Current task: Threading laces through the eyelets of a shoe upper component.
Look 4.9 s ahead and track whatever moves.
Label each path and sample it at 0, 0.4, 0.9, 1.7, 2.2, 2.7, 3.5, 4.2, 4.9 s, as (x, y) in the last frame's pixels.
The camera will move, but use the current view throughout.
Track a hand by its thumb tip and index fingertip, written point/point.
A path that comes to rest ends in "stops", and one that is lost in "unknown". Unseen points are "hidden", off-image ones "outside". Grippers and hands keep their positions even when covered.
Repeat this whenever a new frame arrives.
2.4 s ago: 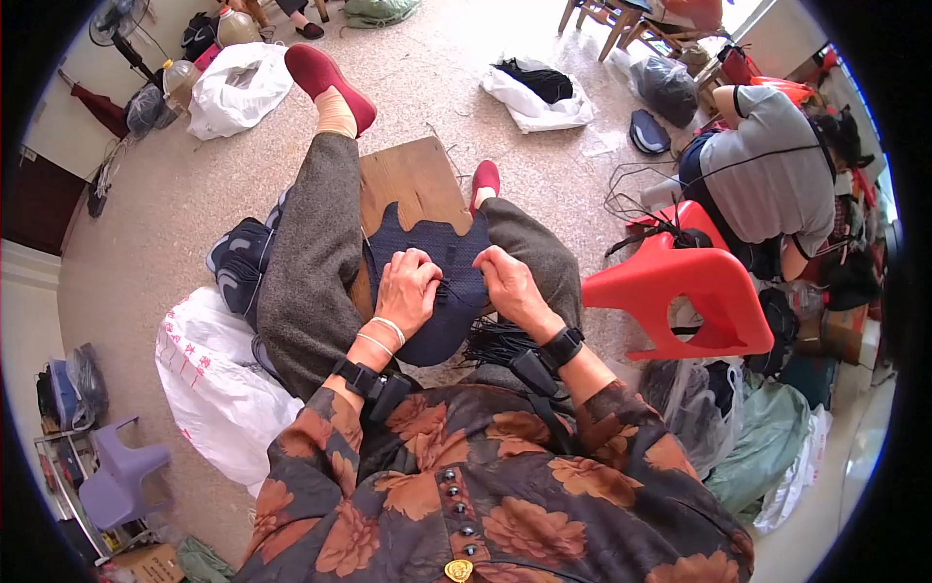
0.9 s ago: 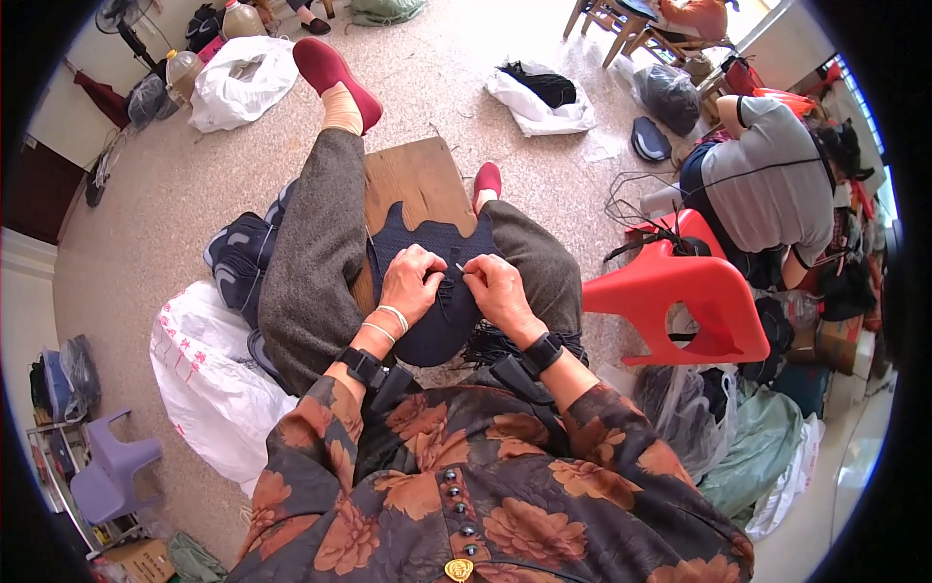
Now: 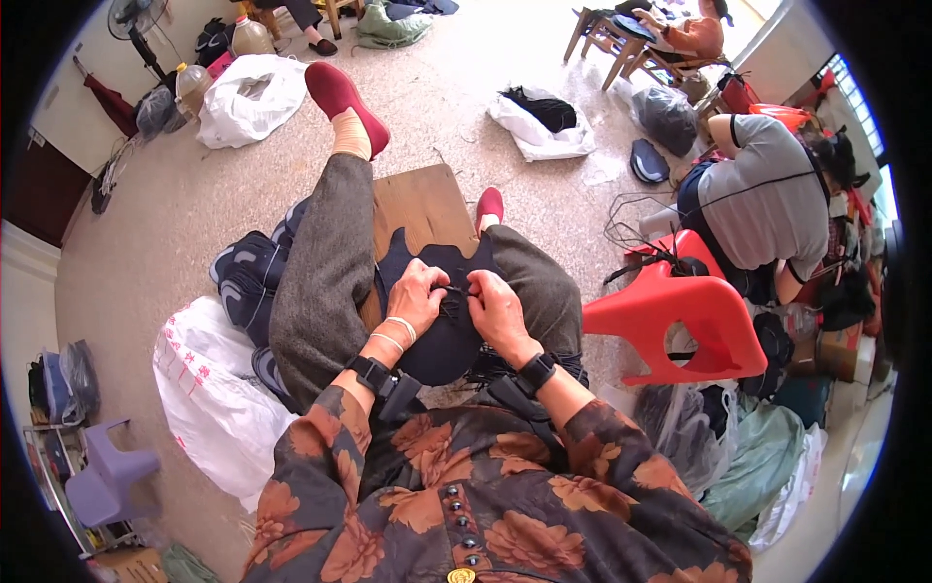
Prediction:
dark shoelace: (453, 302) (457, 300) (451, 302) (434, 301) (437, 301) (437, 301) (429, 301) stops
left hand: (444, 293)/(444, 283) (447, 291)/(445, 284) (438, 290)/(445, 283) (388, 270)/(383, 267) (415, 283)/(413, 279) (406, 269)/(407, 258) (403, 293)/(393, 273) (404, 261)/(397, 261) (402, 290)/(401, 287)
right hand: (474, 290)/(471, 281) (473, 287)/(468, 276) (481, 281)/(473, 271) (478, 285)/(470, 274) (471, 280)/(463, 267) (468, 287)/(466, 282) (461, 295)/(457, 287) (484, 274)/(473, 276) (450, 276)/(443, 280)

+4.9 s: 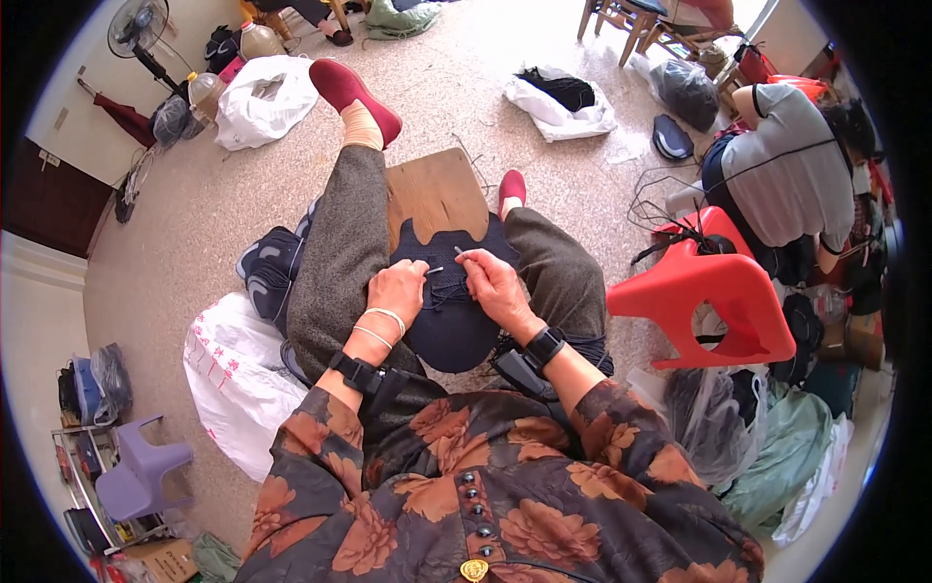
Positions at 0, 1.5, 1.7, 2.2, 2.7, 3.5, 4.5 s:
navy shoe upper: (450, 299) (447, 302) (445, 303) (447, 303) (447, 298) (450, 302) (462, 316)
left hand: (421, 276)/(420, 273) (414, 288)/(410, 291) (414, 285)/(408, 285) (418, 286)/(412, 288) (425, 283)/(419, 283) (430, 290)/(426, 287) (438, 285)/(434, 285)
right hand: (466, 261)/(460, 265) (452, 287)/(450, 284) (453, 286)/(451, 283) (454, 289)/(451, 285) (464, 274)/(459, 268) (464, 272)/(462, 261) (452, 281)/(455, 276)

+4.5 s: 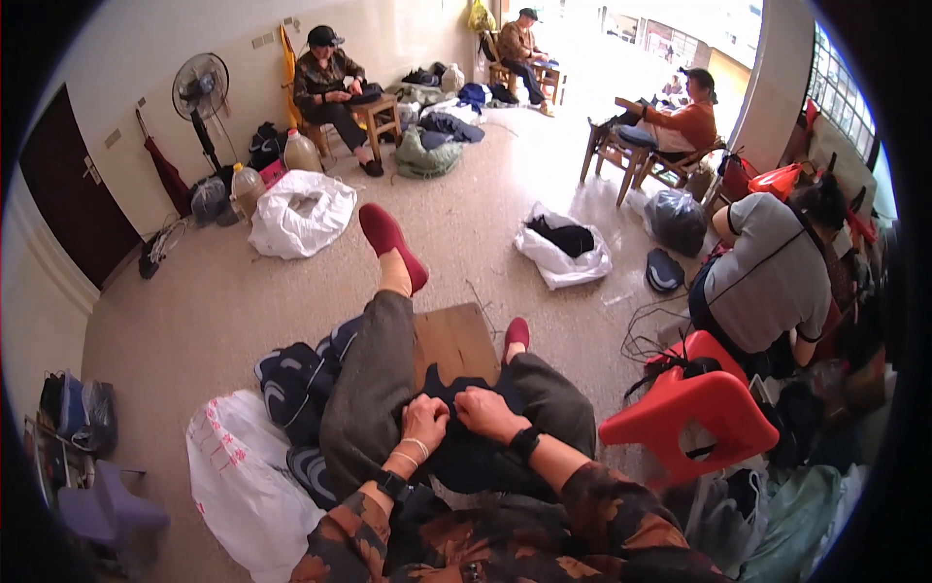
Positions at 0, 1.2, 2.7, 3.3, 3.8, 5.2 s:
dark shoelace: (454, 424) (453, 416) (466, 417) (483, 420) (484, 423) (480, 410)
left hand: (447, 414)/(443, 414) (435, 406)/(442, 405) (444, 405)/(428, 380) (474, 413)/(474, 410) (476, 413)/(474, 409) (471, 399)/(469, 396)
right hand: (459, 411)/(462, 408) (469, 404)/(473, 402) (486, 396)/(485, 404) (493, 397)/(496, 396) (498, 412)/(504, 409) (496, 398)/(494, 393)

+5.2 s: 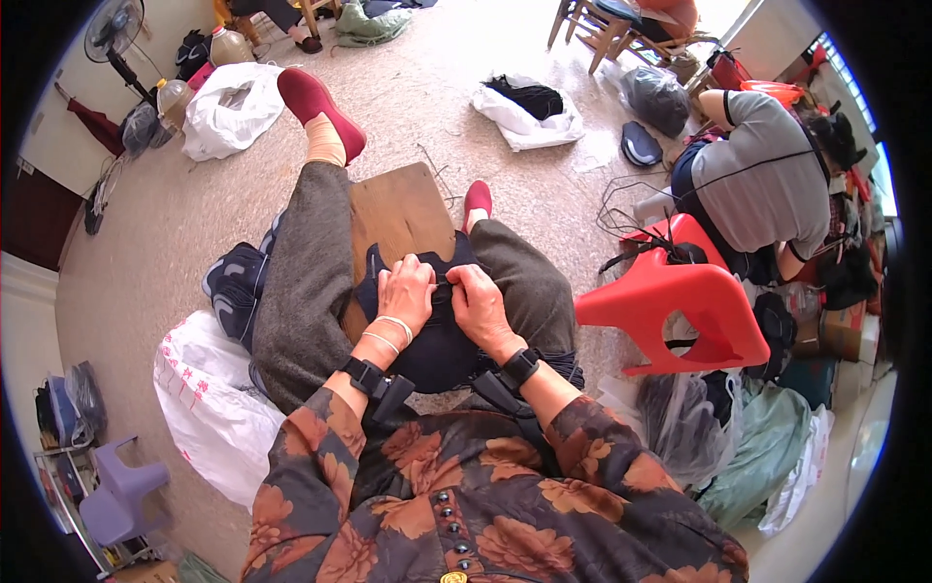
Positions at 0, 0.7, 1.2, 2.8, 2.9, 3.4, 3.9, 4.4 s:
left hand: (430, 285)/(427, 281) (417, 282)/(414, 279) (429, 320)/(433, 314) (437, 310)/(436, 306) stops
right hand: (459, 283)/(456, 276) (459, 281)/(456, 275) (453, 283)/(451, 276) (462, 298)/(463, 294) stops

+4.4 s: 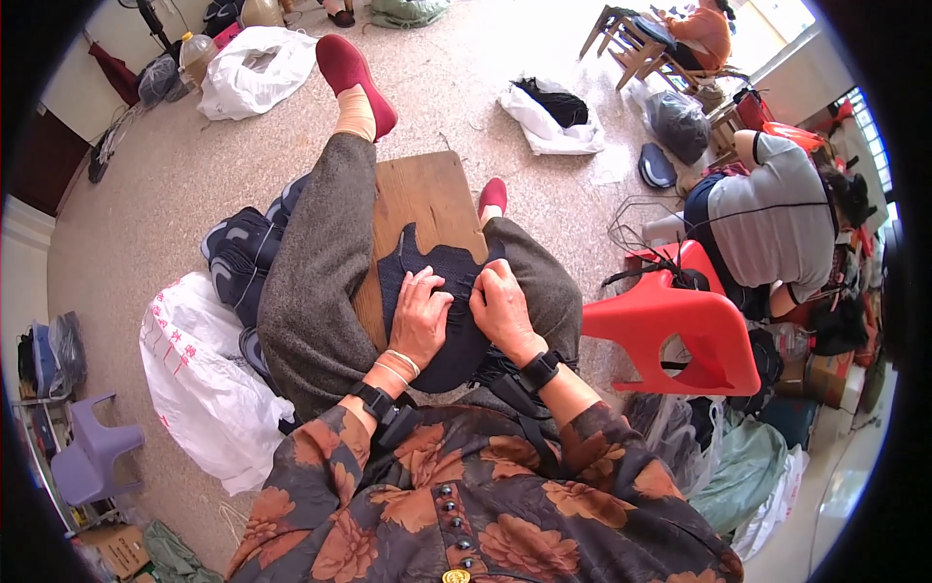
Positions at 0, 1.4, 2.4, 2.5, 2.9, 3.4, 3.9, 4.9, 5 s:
dark shoelace: (459, 302) (424, 301) (443, 299) (443, 299) (439, 298) (440, 302) (429, 297) (451, 303) (444, 302)
left hand: (448, 303)/(447, 298) (414, 297)/(413, 290) (435, 321)/(425, 308) (435, 321)/(424, 307) (427, 318)/(415, 295) (422, 313)/(416, 293) (410, 320)/(410, 305) (432, 312)/(429, 311) (421, 307)/(419, 306)
right hand: (477, 287)/(482, 286) (436, 309)/(432, 297) (463, 311)/(468, 309) (463, 313)/(468, 311) (464, 323)/(465, 313) (466, 321)/(467, 316) (431, 328)/(427, 316) (484, 322)/(480, 314) (486, 322)/(480, 314)

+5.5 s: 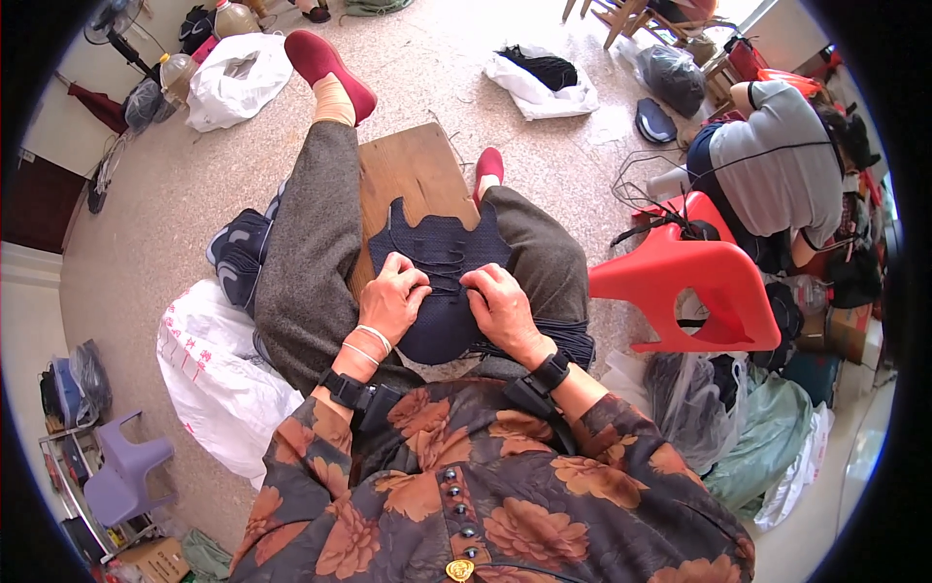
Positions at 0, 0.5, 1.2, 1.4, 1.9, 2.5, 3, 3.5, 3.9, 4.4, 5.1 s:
dark shoelace: (441, 274) (422, 276) (439, 279) (443, 279) (440, 280) stops
left hand: (425, 288)/(422, 284) (410, 296)/(406, 286) (413, 289)/(413, 285) (420, 289)/(420, 283) (414, 288)/(413, 285) (421, 300)/(416, 293) (420, 291)/(418, 287) (408, 286)/(407, 281) (403, 285)/(397, 282) (407, 279)/(403, 273) (410, 270)/(408, 264)
right hand: (475, 290)/(470, 283) (429, 302)/(429, 295) (478, 290)/(474, 282) (477, 291)/(472, 282) (476, 294)/(468, 283) (473, 293)/(470, 283) (470, 295)/(468, 285) (470, 298)/(470, 285) (472, 297)/(469, 284) (464, 280)/(462, 271) (466, 271)/(465, 267)

